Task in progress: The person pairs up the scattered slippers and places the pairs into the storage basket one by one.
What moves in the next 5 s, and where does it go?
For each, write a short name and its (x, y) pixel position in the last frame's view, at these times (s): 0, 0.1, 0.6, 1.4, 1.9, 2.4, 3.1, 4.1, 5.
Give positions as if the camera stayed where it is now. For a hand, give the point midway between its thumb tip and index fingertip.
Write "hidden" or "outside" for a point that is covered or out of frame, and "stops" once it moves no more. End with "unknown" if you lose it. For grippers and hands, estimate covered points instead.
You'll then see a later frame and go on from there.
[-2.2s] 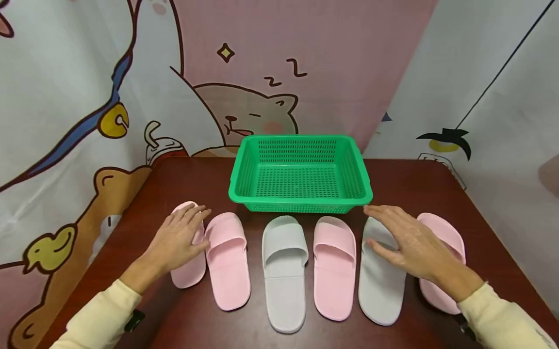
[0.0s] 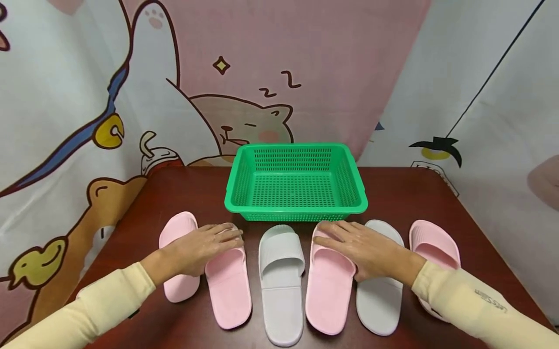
pink slipper: (228, 277) (229, 276) (240, 280) (254, 264) (262, 263) (267, 264) (274, 262) (271, 259) (281, 218)
pink slipper: (331, 277) (328, 276) (314, 272) (306, 261) (296, 260) (291, 260) (294, 259) (292, 252) (302, 212)
left hand: (229, 253) (229, 252) (236, 262) (252, 260) (263, 258) (273, 260) (283, 263) (273, 259) (285, 216)
right hand: (339, 258) (341, 258) (337, 262) (328, 260) (314, 259) (303, 259) (298, 259) (351, 198) (363, 195)

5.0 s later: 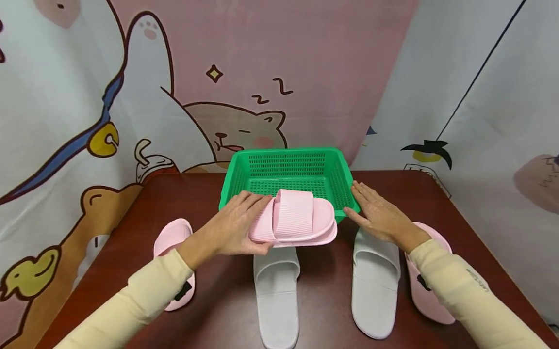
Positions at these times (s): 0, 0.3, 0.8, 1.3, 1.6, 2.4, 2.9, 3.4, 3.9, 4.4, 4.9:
pink slipper: (274, 223) (281, 204) (282, 188) (282, 201) stops
pink slipper: (295, 216) (299, 196) (299, 181) (297, 200) stops
left hand: (279, 220) (283, 202) (288, 187) (287, 201) (291, 200) (278, 209) (270, 233) (274, 253) (280, 261) stops
right hand: (356, 199) (355, 199) (355, 199) (355, 199) (354, 199) (368, 213) (385, 242) (388, 256) (386, 259) (382, 258) (380, 266)

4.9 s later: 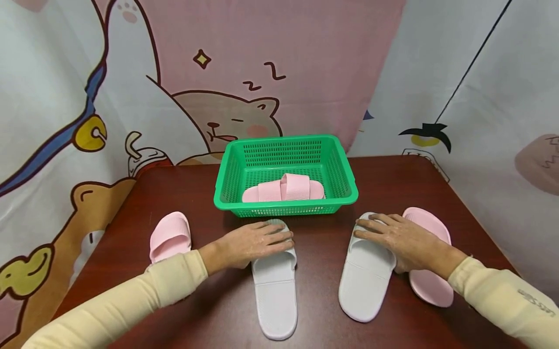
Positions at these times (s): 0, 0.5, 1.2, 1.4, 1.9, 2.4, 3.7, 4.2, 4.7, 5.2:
light grey slipper: (275, 279) (281, 280) (283, 261) (285, 260) (285, 260) (286, 260) (270, 201) (269, 170) (272, 164) (273, 165)
light grey slipper: (369, 267) (350, 267) (328, 256) (318, 256) (312, 255) (307, 256) (293, 190) (286, 162) (288, 157) (292, 161)
left hand: (279, 249) (274, 256) (277, 259) (282, 258) (288, 258) (291, 260) (266, 199) (266, 171) (274, 163) (282, 166)
right hand: (378, 253) (370, 255) (354, 256) (344, 255) (324, 256) (314, 255) (352, 190) stops

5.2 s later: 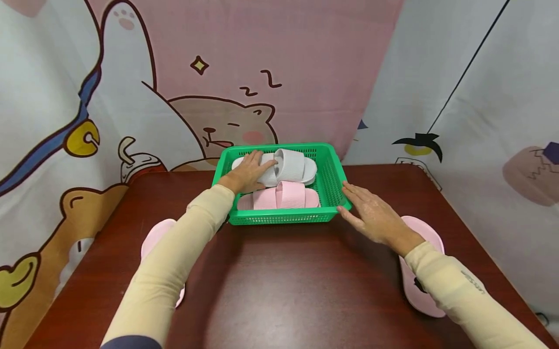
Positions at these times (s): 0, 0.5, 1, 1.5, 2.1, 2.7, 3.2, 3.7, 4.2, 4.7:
pink slipper: (162, 262) (162, 262) (162, 262) (162, 262) (162, 262) (162, 262) (162, 270) (173, 264) (178, 264) (198, 273)
pink slipper: (423, 266) (423, 266) (423, 266) (423, 266) (423, 266) (423, 266) (423, 266) (406, 261) (399, 261) (375, 263)
left hand: (277, 174) (277, 180) (279, 182) (276, 178) (263, 199) (188, 209) (169, 243) (164, 249) (176, 251) (192, 264)

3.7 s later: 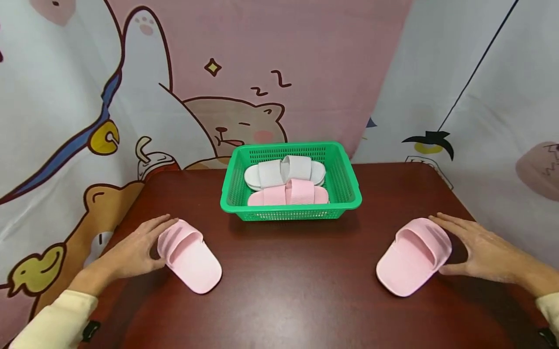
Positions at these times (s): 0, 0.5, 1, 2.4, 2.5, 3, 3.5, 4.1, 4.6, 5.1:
pink slipper: (189, 256) (193, 256) (212, 264) (285, 255) (284, 253) (283, 251) (276, 246) (270, 232) (273, 181) (273, 164)
pink slipper: (415, 257) (409, 258) (384, 258) (304, 251) (303, 250) (299, 247) (294, 242) (291, 227) (291, 173) (288, 157)
left hand: (179, 242) (191, 244) (206, 257) (287, 254) (286, 254) (289, 254) (280, 248) (271, 232) (275, 186) (279, 165)
right hand: (441, 244) (425, 245) (407, 257) (317, 253) (313, 253) (306, 250) (307, 233) (355, 190) stops

